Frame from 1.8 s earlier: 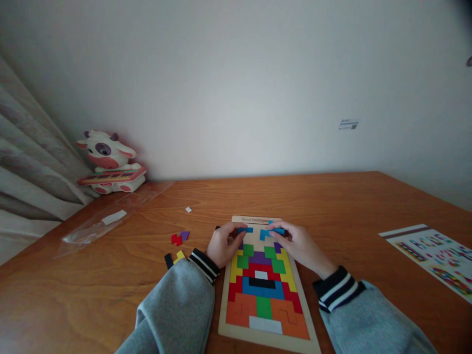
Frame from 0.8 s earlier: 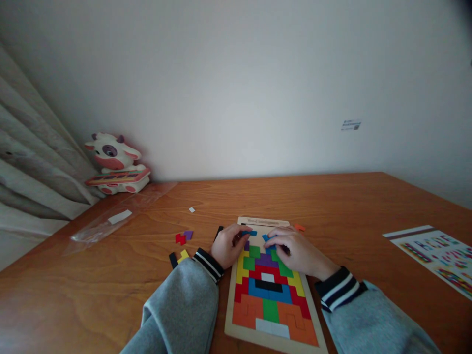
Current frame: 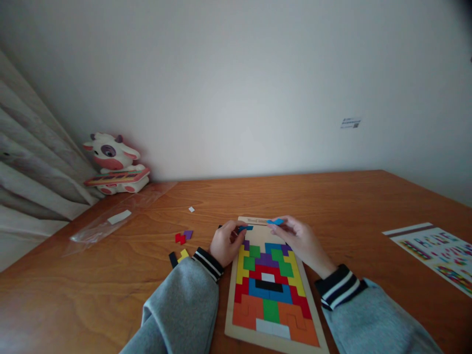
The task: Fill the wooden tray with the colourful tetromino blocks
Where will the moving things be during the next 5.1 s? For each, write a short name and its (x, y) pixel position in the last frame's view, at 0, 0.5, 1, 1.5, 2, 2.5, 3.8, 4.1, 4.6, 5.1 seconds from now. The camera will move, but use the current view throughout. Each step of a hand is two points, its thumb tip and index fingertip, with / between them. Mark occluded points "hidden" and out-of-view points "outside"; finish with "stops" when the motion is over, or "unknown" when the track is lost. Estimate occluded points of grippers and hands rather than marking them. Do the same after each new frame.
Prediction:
blue L-shaped block: (246, 228) (243, 226) (243, 231) (244, 230) (243, 230) (252, 237) (292, 209) (286, 212) (295, 210) (293, 221)
blue tetromino block: (275, 222) (260, 232) (254, 243) stops
black bar block: (173, 260) (173, 260) (173, 260) (173, 260) (173, 260) (173, 260) hidden hidden (207, 244) (209, 237)
yellow T-shaped block: (184, 255) (184, 255) (184, 255) (184, 255) (184, 255) (184, 255) (184, 255) (199, 247) (211, 235) (211, 225)
red zigzag block: (180, 239) (180, 239) (180, 239) (180, 239) (180, 239) (180, 239) (180, 239) (186, 236) (197, 231) hidden
small purple block: (189, 234) (189, 234) (189, 234) (189, 234) (189, 234) (189, 234) (189, 234) (193, 231) (201, 226) hidden
left hand: (245, 231)/(246, 227) (242, 230)/(244, 226) (242, 233)/(245, 229) (242, 233)/(244, 229) (242, 233)/(244, 229) (250, 241)/(253, 237) (192, 267)/(192, 222) (211, 253)/(206, 223) (208, 234)/(210, 221) (207, 237)/(210, 235)
right hand: (272, 227)/(272, 226) (265, 230)/(261, 230) (260, 240)/(261, 242) (264, 234)/(262, 238) (267, 232)/(259, 230) (263, 245)/(263, 241) (292, 215)/(293, 214) (288, 217)/(288, 216) (298, 217)/(298, 213) (299, 221)/(297, 219)

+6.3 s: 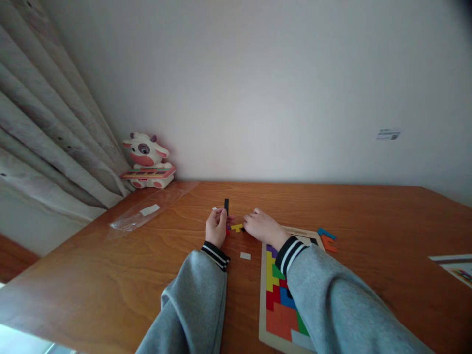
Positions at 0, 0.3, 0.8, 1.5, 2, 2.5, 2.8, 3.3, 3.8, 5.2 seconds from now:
black bar block: (226, 207) (220, 204) (224, 205) (280, 230) (288, 241) (288, 236) (286, 233) (286, 234) (285, 234) (278, 233)
black bar block: (247, 228) (244, 227) (249, 223) (306, 237) (303, 237) (301, 236) (300, 232) (299, 236) stops
left hand: (226, 209)/(225, 212) (222, 209)/(220, 210) (225, 211)/(224, 210) (269, 229)/(278, 225) (281, 247)/(292, 240) (288, 252)/(295, 244) (288, 252)/(293, 242) (287, 250)/(291, 240) (286, 250)/(289, 240) (255, 223)/(261, 219)
right hand: (247, 226)/(248, 230) (248, 225)/(246, 224) (257, 223)/(250, 222) (307, 238)/(301, 237) (309, 241)/(298, 236) (307, 242)/(297, 235) (307, 238)/(297, 231) (307, 238)/(297, 233) (302, 244)/(296, 241) (329, 231)/(321, 224)

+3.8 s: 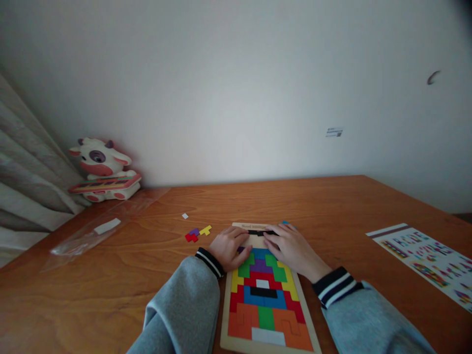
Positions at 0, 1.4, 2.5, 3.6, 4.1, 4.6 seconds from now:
left hand: (251, 249)/(254, 238) (222, 226)/(228, 221) (199, 227)/(196, 216) (201, 264)/(202, 236) (206, 277)/(207, 247) (213, 270)/(216, 248)
right hand: (266, 240)/(262, 238) (289, 223)/(284, 218) (286, 231)/(280, 227) (286, 231)/(285, 225) (292, 225)/(291, 218) (291, 227)/(288, 222)

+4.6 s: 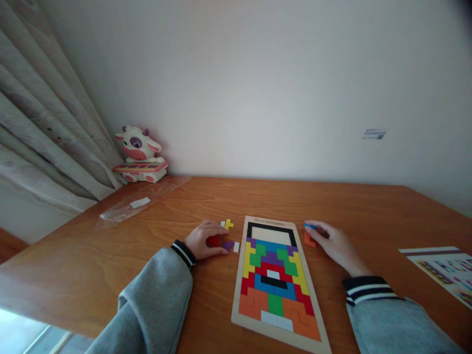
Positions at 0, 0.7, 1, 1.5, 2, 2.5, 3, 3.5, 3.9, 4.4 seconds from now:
yellow T-shaped block: (229, 224) (229, 224) (229, 224) (230, 222) (232, 222) (254, 222) (257, 230) stops
orange U-shaped block: (310, 240) (310, 240) (309, 238) (312, 234) (305, 228) (291, 214) (270, 225) (264, 232) stops
left hand: (227, 253)/(231, 235) (229, 246)/(235, 239) (227, 242)/(233, 236) (227, 230)/(231, 217) (232, 230)/(231, 217) (253, 230)/(251, 220) (255, 235)/(259, 233) (254, 233)/(259, 233) (253, 233)/(258, 233) (250, 228)/(252, 230)
right hand: (308, 228)/(306, 223) (312, 228)/(308, 225) (308, 234)/(307, 229) (305, 237)/(308, 230) (309, 222)/(311, 220) (294, 213)/(293, 209) (274, 224)/(270, 224) (269, 238)/(260, 235) (263, 242)/(256, 235) (277, 229)/(268, 216)

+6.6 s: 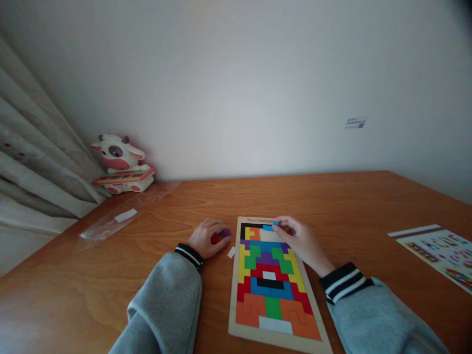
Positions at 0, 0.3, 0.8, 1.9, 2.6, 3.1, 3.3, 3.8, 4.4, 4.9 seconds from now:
blue L-shaped block: (271, 226) (273, 226) (277, 223) (274, 227) (280, 232) (278, 232) (279, 234) (277, 233) stops
red zigzag block: (215, 238) (210, 241) (213, 235) (212, 232) (263, 236) (266, 234) (266, 235) (266, 234) (263, 233) (262, 233)
left hand: (227, 238)/(230, 229) (221, 245)/(223, 229) (214, 237)/(215, 228) (217, 235)/(217, 229) (267, 230)/(265, 230) (267, 247)/(271, 243) (267, 248)/(272, 244) (265, 246)/(271, 243) (271, 262)/(273, 255) (270, 262)/(274, 253)
right hand: (275, 226)/(273, 222) (277, 225)/(275, 222) (281, 220)/(280, 218) (279, 224)/(276, 222) (277, 230)/(274, 229) (276, 232)/(273, 232) (279, 226)/(274, 226) (276, 235)/(273, 230) (272, 241)/(272, 230) (271, 240)/(272, 230)

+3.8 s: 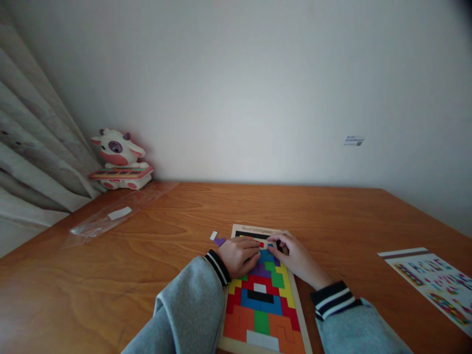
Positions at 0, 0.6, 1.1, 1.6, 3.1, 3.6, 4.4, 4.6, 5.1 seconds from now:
left hand: (259, 257)/(265, 254) (263, 275)/(266, 267) (262, 274)/(267, 266) (254, 261)/(266, 245) (250, 257)/(262, 254) (246, 249)/(255, 246) (223, 245)/(227, 239) (223, 241)/(227, 236) (222, 231)/(226, 227)
right hand: (270, 246)/(267, 241) (266, 252)/(266, 241) (265, 251)/(266, 240) (270, 245)/(268, 240) (273, 237)/(266, 240) (280, 232)/(273, 235) (288, 232)/(284, 232) stops

